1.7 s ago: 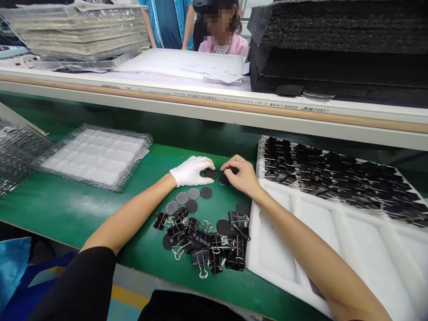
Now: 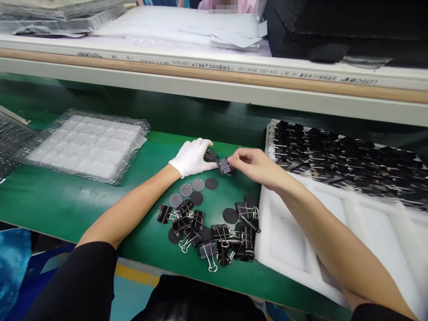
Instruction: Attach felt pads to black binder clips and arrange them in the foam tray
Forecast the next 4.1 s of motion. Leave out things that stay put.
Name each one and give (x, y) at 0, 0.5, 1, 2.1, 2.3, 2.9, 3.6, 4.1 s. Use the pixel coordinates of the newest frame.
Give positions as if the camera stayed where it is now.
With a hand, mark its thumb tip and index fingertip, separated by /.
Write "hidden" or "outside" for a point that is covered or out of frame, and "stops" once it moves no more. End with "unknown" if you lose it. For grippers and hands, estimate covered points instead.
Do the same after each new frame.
black binder clip: (225, 166) (219, 158) (221, 161) (220, 160) (219, 160) (221, 155) (212, 155) (206, 155)
black binder clip: (198, 220) (198, 220) (198, 220) (198, 220) (198, 220) (196, 223) (235, 153) (221, 155)
left hand: (216, 164)/(211, 144) (212, 164)/(208, 153) (213, 165)/(206, 153) (218, 166)/(212, 155) (218, 166)/(211, 156) (215, 168)/(219, 149) (212, 158)/(211, 153) (209, 160)/(210, 149)
right hand: (227, 158)/(232, 166) (220, 153)/(228, 162) (208, 133)/(211, 133) (219, 133)/(217, 137) (217, 130)/(216, 133) (200, 221)/(200, 219) (235, 150)/(238, 140) (218, 152)/(226, 151)

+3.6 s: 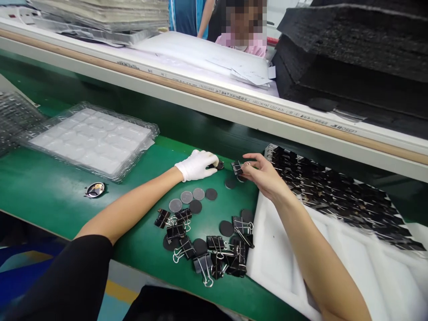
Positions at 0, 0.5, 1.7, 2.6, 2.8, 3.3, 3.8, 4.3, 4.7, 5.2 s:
black binder clip: (215, 167) (208, 166) (211, 168) (209, 161) (209, 166) (209, 167) (213, 166) (215, 165) (213, 157) (214, 160)
black binder clip: (237, 169) (224, 169) (223, 172) (220, 163) (220, 166) (220, 168) (221, 169) (226, 167) (222, 161) (223, 162)
left hand: (215, 171)/(214, 166) (212, 172)/(213, 162) (217, 176)/(216, 165) (210, 145)/(207, 157) (210, 150)/(204, 164) (209, 152)/(204, 165) (216, 166)/(214, 161) (220, 168)/(218, 163) (216, 160)/(213, 157) (217, 163)/(217, 159)
right hand: (238, 167)/(242, 158) (222, 166)/(228, 166) (227, 150)/(225, 150) (216, 165)/(215, 162) (219, 164)/(215, 165) (217, 167)/(214, 167) (221, 163)/(216, 165) (231, 153)/(230, 171) (228, 156)/(223, 157) (226, 156)/(226, 157)

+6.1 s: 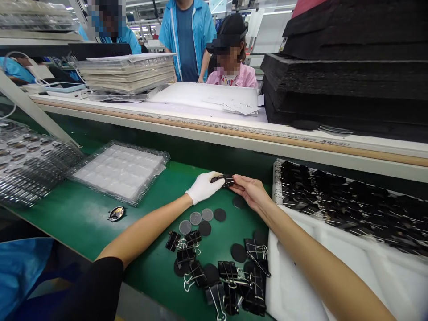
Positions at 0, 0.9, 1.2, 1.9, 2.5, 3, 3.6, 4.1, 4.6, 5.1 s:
round watch case with dark pad: (227, 180) (227, 179) (227, 179) (227, 182) (229, 173) (224, 175) (228, 177) (236, 185) outside outside
black binder clip: (222, 178) (224, 179) (224, 179) (223, 181) (223, 171) (220, 173) (223, 175) (230, 185) outside outside
black binder clip: (231, 181) (232, 178) (232, 178) (231, 182) (234, 173) (229, 177) (233, 179) (243, 186) outside outside
left hand: (224, 180)/(225, 176) (223, 179)/(213, 186) (223, 179)/(213, 186) (223, 182)/(219, 186) (223, 182)/(219, 162) (220, 177)/(218, 172) (213, 170)/(219, 168) (217, 173)/(219, 167) (222, 176)/(222, 171) (222, 177)/(224, 174)
right hand: (231, 175)/(232, 176) (236, 172)/(236, 174) (235, 172)/(236, 174) (230, 176)/(231, 177) (231, 175)/(235, 172) (233, 175)/(233, 171) (232, 181)/(232, 172) (241, 188)/(238, 185) outside outside

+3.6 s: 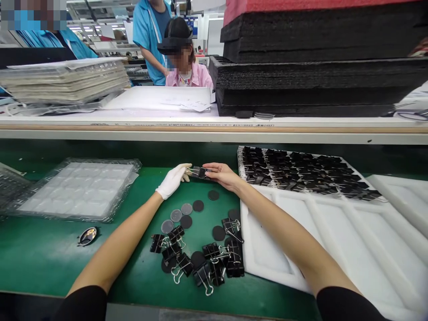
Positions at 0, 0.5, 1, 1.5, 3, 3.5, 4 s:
round watch case with dark pad: (200, 172) (207, 178) (384, 194) (378, 210) hidden hidden hidden
black binder clip: (195, 171) (202, 179) (369, 192) (367, 208) hidden hidden hidden
black binder clip: (204, 173) (213, 177) (403, 196) (388, 211) hidden hidden hidden
shiny round watch case: (88, 236) (88, 236) (88, 236) (88, 236) (88, 236) (88, 236) (164, 199)
left hand: (185, 169)/(191, 166) (189, 171)/(191, 165) (194, 173)/(195, 168) (195, 173)/(196, 170) (165, 197)/(169, 192) (98, 249)/(80, 228) (170, 204)/(165, 196)
right hand: (203, 175)/(203, 167) (211, 179)/(208, 177) (400, 199)/(393, 193) (389, 214)/(377, 200) unknown

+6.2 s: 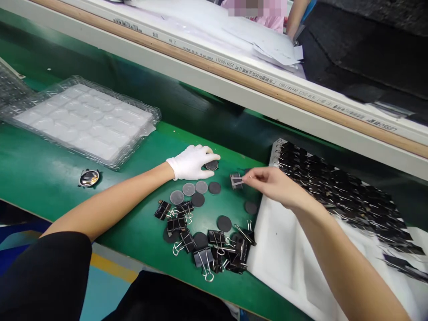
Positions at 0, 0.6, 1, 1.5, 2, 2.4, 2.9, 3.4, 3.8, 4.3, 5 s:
dark round felt pad: (211, 165) (209, 163) (210, 163) (214, 163) (214, 166) (219, 169) (214, 164) (213, 164) (218, 168) stops
shiny round watch case: (211, 166) (209, 164) (210, 164) (214, 164) (213, 167) (218, 169) (215, 164) (213, 165) (218, 169) (220, 167) (217, 166)
black binder clip: (236, 181) (222, 165) (221, 166) (223, 166) (220, 162) (212, 162) (207, 160) (204, 163) (209, 166) (213, 165) (209, 162)
black binder clip: (245, 234) (245, 234) (245, 234) (245, 234) (249, 232) (242, 190) (226, 169) stops
left hand: (212, 173)/(219, 156) (211, 169)/(215, 154) (210, 168)/(216, 151) (214, 168)/(221, 151) (214, 176)/(226, 158) (213, 174)/(219, 155) (205, 165)/(210, 155) (203, 167)/(206, 158) (208, 171)/(212, 161) (210, 170)/(214, 159) (213, 147)/(200, 162)
right hand: (240, 180)/(242, 187) (223, 133)/(224, 137) (225, 138)/(222, 138) (226, 137)/(223, 137) (236, 218)/(242, 218) (251, 193)/(252, 199) (231, 155)/(234, 158) (227, 141)/(225, 142) (233, 143)/(226, 143) (235, 139)/(228, 141) (219, 168)/(217, 164)

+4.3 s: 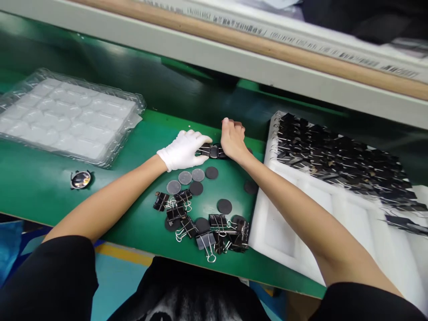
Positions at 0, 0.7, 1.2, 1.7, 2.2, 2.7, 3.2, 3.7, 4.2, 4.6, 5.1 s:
dark round felt pad: (215, 151) (211, 149) (229, 150) hidden hidden hidden hidden hidden hidden hidden hidden
shiny round watch case: (215, 152) (210, 150) (228, 151) outside (417, 228) (408, 229) (408, 229) (408, 229) (408, 229) (408, 229) hidden
black binder clip: (208, 150) (203, 148) (220, 148) (417, 227) (402, 223) (399, 227) (399, 227) (399, 227) (399, 227) (399, 227) hidden
black binder clip: (222, 152) (221, 151) (241, 152) outside outside (417, 232) (417, 232) (417, 232) (417, 232) (417, 232) hidden
shiny round watch case: (81, 179) (81, 179) (81, 179) (81, 179) (81, 179) (81, 179) (81, 179) (88, 186) (171, 160) (202, 147) (202, 149)
dark round felt pad: (224, 206) (224, 206) (224, 206) (224, 206) (224, 206) (224, 206) (224, 206) (224, 206) (226, 207) (226, 163) (203, 148)
left hand: (205, 156)/(208, 144) (204, 131)/(192, 149) (199, 133)/(202, 140) (204, 137)/(204, 140) (204, 137)/(205, 140) (203, 138)/(205, 141) (172, 168)/(179, 159) (104, 187)/(92, 170) (176, 166)/(177, 147) (206, 155)/(208, 128) (207, 156)/(208, 132)
right hand: (228, 119)/(221, 123) (213, 153)/(212, 149) (236, 154)/(231, 150) outside outside/(418, 230) outside (252, 191)/(240, 182) (240, 211)/(228, 198) (238, 211)/(222, 203) (227, 168)/(224, 169) (202, 148)/(206, 142)

